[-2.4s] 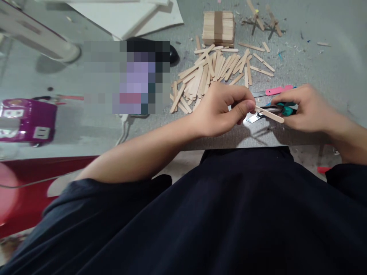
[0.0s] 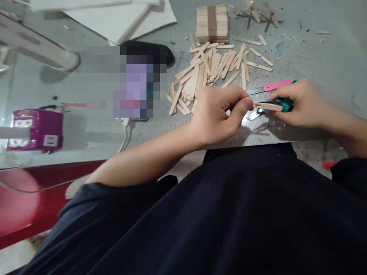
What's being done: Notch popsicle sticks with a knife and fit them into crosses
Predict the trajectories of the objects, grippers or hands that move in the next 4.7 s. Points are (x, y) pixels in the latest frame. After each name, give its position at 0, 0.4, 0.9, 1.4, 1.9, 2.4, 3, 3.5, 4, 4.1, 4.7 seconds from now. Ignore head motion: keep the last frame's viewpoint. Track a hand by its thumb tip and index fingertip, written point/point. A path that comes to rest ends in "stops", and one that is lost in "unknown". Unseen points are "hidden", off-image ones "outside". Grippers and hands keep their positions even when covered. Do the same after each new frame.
slotted popsicle stick: (265, 106) (264, 104) (266, 105) (266, 99) (266, 103) (265, 106) (263, 105) (267, 105) (268, 102) (268, 102) (270, 116)
left hand: (253, 100)/(250, 114) (250, 98)/(247, 114) (253, 98)/(250, 114) (259, 89)/(248, 109) (253, 96)/(249, 112) (251, 100)/(250, 114) (249, 101)/(249, 114) (259, 101)/(255, 113) (261, 99)/(256, 112) (261, 99)/(256, 112) (271, 108)/(252, 123)

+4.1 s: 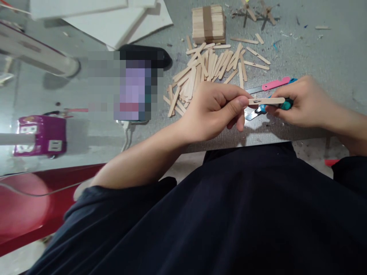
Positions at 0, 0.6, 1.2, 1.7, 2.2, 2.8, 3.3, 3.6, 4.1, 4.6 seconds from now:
teal-handled pliers: (283, 103) (280, 107) (286, 101) (285, 98) (289, 99) (296, 77) (292, 70) (324, 36) (289, 75) (290, 83)
slotted popsicle stick: (264, 101) (267, 116) (266, 116) (264, 111) (265, 112) (260, 123) (225, 48) (227, 46) (245, 67) (269, 96)
left hand: (257, 99)/(253, 112) (266, 108)/(249, 123) (246, 117)/(250, 129) (243, 114)/(246, 120) (229, 113)/(235, 120) (242, 122)/(243, 122) (221, 81)/(227, 86) (227, 72)/(229, 79) (240, 90)/(239, 94) (257, 107)/(255, 114)
right hand: (262, 110)/(275, 113) (271, 112)/(272, 112) (275, 93)/(279, 90) (282, 83)/(286, 89) (299, 77)/(298, 82) (296, 70)/(291, 63) (280, 77)/(280, 73) (295, 41)/(302, 61) (273, 80)/(276, 80) (267, 91)/(270, 93)

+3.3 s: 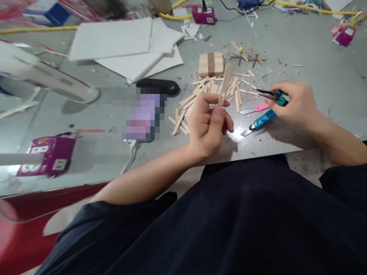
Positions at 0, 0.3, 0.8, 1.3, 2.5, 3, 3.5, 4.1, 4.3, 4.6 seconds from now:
teal-handled pliers: (276, 96) (296, 74) (275, 100) (275, 106) (264, 115) (262, 118) (265, 115) (266, 117) (266, 118) (270, 123)
slotted popsicle stick: (225, 87) (226, 85) (239, 98) (259, 117) (244, 117) (241, 116) (247, 112) (252, 119) (252, 123) (254, 138)
left hand: (221, 109)/(225, 111) (226, 102)/(227, 106) (235, 114)/(235, 116) (251, 125)/(249, 131) (254, 126)/(237, 95) (253, 129)/(236, 106) (249, 121)/(241, 110) (246, 111)/(237, 121) (248, 113)/(238, 124) (244, 136)/(240, 137)
right hand: (268, 102)/(268, 98) (276, 77)/(283, 90) (262, 104)/(265, 104) (258, 113)/(260, 114) (254, 120)/(257, 119) (253, 123)/(254, 123) (254, 119)/(256, 120) unknown

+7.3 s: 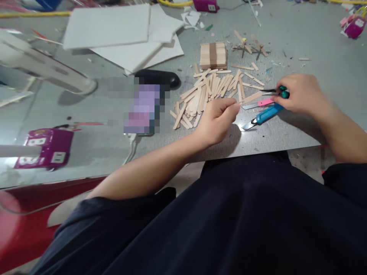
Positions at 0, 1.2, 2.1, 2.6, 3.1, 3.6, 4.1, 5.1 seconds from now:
teal-handled pliers: (280, 92) (297, 78) stops
slotted popsicle stick: (249, 99) (229, 78) (234, 83) (229, 75) (227, 73) (227, 74) (230, 76) (237, 88)
notched popsicle stick: (253, 86) (253, 86) (254, 84) (243, 81) (240, 74) (238, 77) (234, 84) (230, 89)
left hand: (237, 106)/(228, 123) (232, 89)/(227, 91) (233, 94)/(231, 95) (233, 89)/(224, 74) (231, 88)/(220, 76) (231, 86)/(219, 78) (233, 87)/(222, 79) (240, 97)/(237, 93)
right hand: (273, 98)/(277, 93) (263, 90)/(263, 92) (260, 82)/(260, 85) (257, 84)/(253, 86) (250, 84)/(251, 87) (246, 84)/(251, 87) (246, 90)/(248, 92) (244, 95)/(244, 97)

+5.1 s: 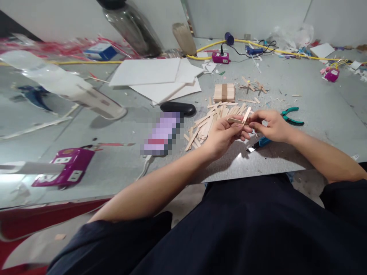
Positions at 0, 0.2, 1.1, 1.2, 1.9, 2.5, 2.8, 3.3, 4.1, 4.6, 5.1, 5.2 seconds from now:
slotted popsicle stick: (245, 119) (241, 113) (239, 112) (240, 113) (242, 116) (243, 118) (243, 117) (243, 117) (241, 116) (241, 117) (240, 121) (240, 123)
notched popsicle stick: (241, 121) (237, 117) (235, 116) (236, 118) (238, 121) (240, 121) (241, 122) (240, 121) (239, 119) (240, 121) stops
notched popsicle stick: (253, 110) (253, 110) (257, 100) (254, 98) (250, 107) (252, 111) (251, 108) (251, 108) (240, 117) (239, 118) (238, 121) (238, 121)
left hand: (248, 126)/(244, 122) (244, 123)/(243, 120) (241, 120)/(240, 118) (242, 121)/(239, 118) (245, 122)/(240, 120) (244, 123)/(239, 120) (242, 124)/(240, 120) (243, 123)/(240, 120) (246, 122)/(240, 121) (246, 125)/(240, 117) (243, 123)/(239, 114) (243, 123)/(238, 115)
right hand: (249, 123)/(249, 124) (262, 122)/(259, 120) (261, 108)/(262, 113) (257, 111)/(261, 114) (254, 118)/(259, 120) (258, 115)/(257, 116) (259, 115)/(257, 116) (258, 114)/(257, 117) (252, 126)/(250, 128) (251, 130)/(247, 130) stops

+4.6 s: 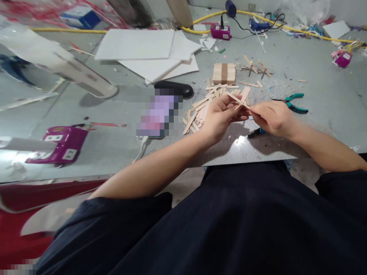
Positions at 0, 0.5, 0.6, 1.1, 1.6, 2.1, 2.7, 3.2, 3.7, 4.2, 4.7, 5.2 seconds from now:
slotted popsicle stick: (242, 100) (241, 105) (240, 107) (244, 112) (250, 119) (251, 128) (250, 136) (250, 131) (250, 126) (250, 113) (250, 106) (248, 106)
notched popsicle stick: (240, 105) (242, 104) (243, 105) (246, 110) (251, 120) (260, 132) (256, 140) (254, 137) (256, 135) (252, 121) (251, 111) (253, 112)
notched popsicle stick: (240, 102) (238, 103) (238, 104) (244, 110) (249, 121) (250, 132) (248, 140) (247, 135) (246, 131) (247, 117) (247, 110) (246, 111)
left hand: (247, 109)/(241, 100) (244, 107)/(239, 97) (244, 107)/(238, 98) (244, 111)/(241, 95) (251, 119)/(238, 115) (255, 142)/(246, 133) (253, 138)/(244, 143) (251, 142)/(239, 123) (251, 135)/(249, 123) (258, 120)/(255, 115) (254, 118)/(253, 111) (253, 116)/(251, 109)
right hand: (252, 115)/(247, 116) (253, 115)/(247, 118) (253, 115)/(248, 117) (251, 119)/(256, 114) (258, 123)/(261, 118) (255, 132)/(257, 130) (255, 135)/(261, 137) (255, 132)/(263, 137) (257, 130)/(261, 134) (254, 119)/(260, 125) (248, 111)/(259, 118) unknown

